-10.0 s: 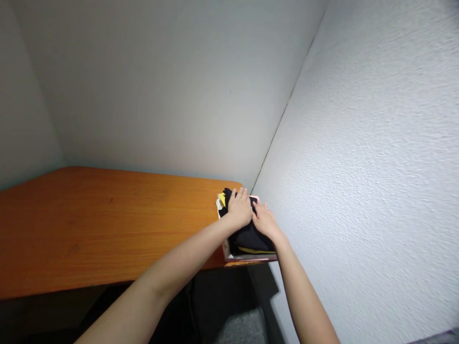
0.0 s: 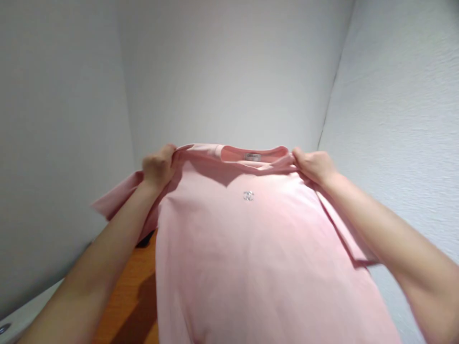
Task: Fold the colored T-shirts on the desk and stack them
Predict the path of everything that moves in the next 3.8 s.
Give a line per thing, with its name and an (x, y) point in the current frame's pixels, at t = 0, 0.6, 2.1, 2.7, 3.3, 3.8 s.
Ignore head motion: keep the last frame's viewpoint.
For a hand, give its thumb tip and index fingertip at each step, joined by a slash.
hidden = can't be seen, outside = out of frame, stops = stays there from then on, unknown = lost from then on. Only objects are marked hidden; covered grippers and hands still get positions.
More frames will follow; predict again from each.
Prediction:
pink T-shirt: (255, 248) (231, 277) stops
left hand: (179, 161)/(172, 157) (198, 240)/(193, 232) unknown
right hand: (293, 161)/(298, 160) (260, 243)/(265, 235) (265, 275)/(269, 258) (266, 276)/(269, 259) (280, 238)/(281, 232) (279, 245)/(283, 235)

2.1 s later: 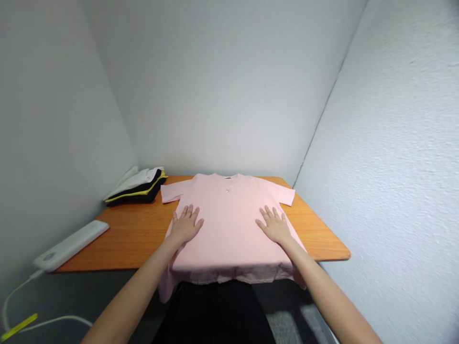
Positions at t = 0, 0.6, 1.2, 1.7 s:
right hand: (257, 221)/(261, 210) (258, 222)/(261, 210) (273, 194)/(275, 190) (272, 200)/(276, 193)

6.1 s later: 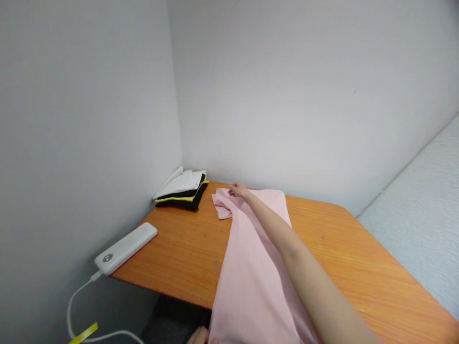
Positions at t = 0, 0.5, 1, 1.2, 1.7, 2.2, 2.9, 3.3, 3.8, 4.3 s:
pink T-shirt: (251, 263) (262, 267) (279, 274) (278, 277) (286, 288) (285, 260) (270, 240) (267, 239) (264, 233) (264, 234)
right hand: (228, 188)/(229, 190) (272, 217)/(273, 209) (280, 217)/(279, 207) (317, 263)/(319, 268) outside (327, 289)/(334, 303) (256, 207)/(258, 198) (255, 208)/(258, 198) (252, 212)/(256, 200) (248, 212)/(253, 199)

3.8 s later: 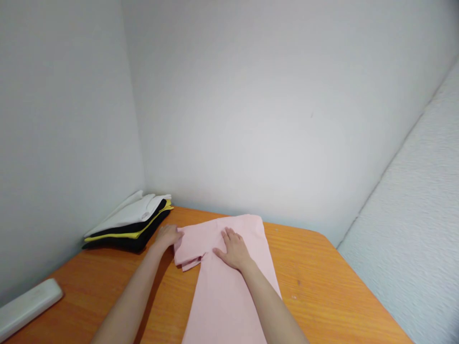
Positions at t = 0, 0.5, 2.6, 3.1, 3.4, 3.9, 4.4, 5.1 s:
pink T-shirt: (229, 279) (226, 284) (235, 299) (232, 289) (234, 287) (235, 307) stops
left hand: (183, 233)/(179, 233) (182, 229)/(178, 231) (209, 270)/(218, 257) (205, 272)/(219, 261) (203, 275)/(219, 263) (203, 272)/(219, 261) (204, 271)/(219, 261) (223, 306)/(229, 282)
right hand: (215, 250)/(223, 232) (209, 251)/(220, 231) (248, 238)/(249, 232) (224, 219)/(226, 222) (220, 219)/(222, 221) (227, 222)/(228, 217) unknown

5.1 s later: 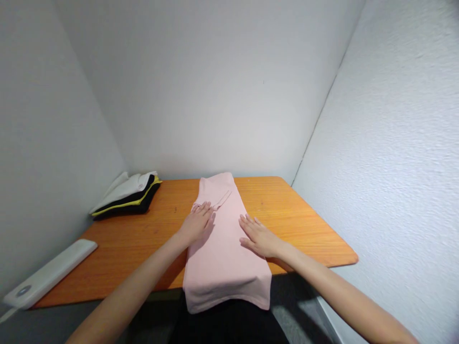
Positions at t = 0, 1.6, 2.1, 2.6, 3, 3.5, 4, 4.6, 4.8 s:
pink T-shirt: (224, 239) (224, 239) (227, 244) (231, 252) (222, 232) (222, 236) (224, 241) (221, 244) (221, 245)
left hand: (212, 219)/(215, 210) (189, 312)/(207, 308) unknown
right hand: (240, 241)/(237, 220) (265, 293)/(249, 292) unknown

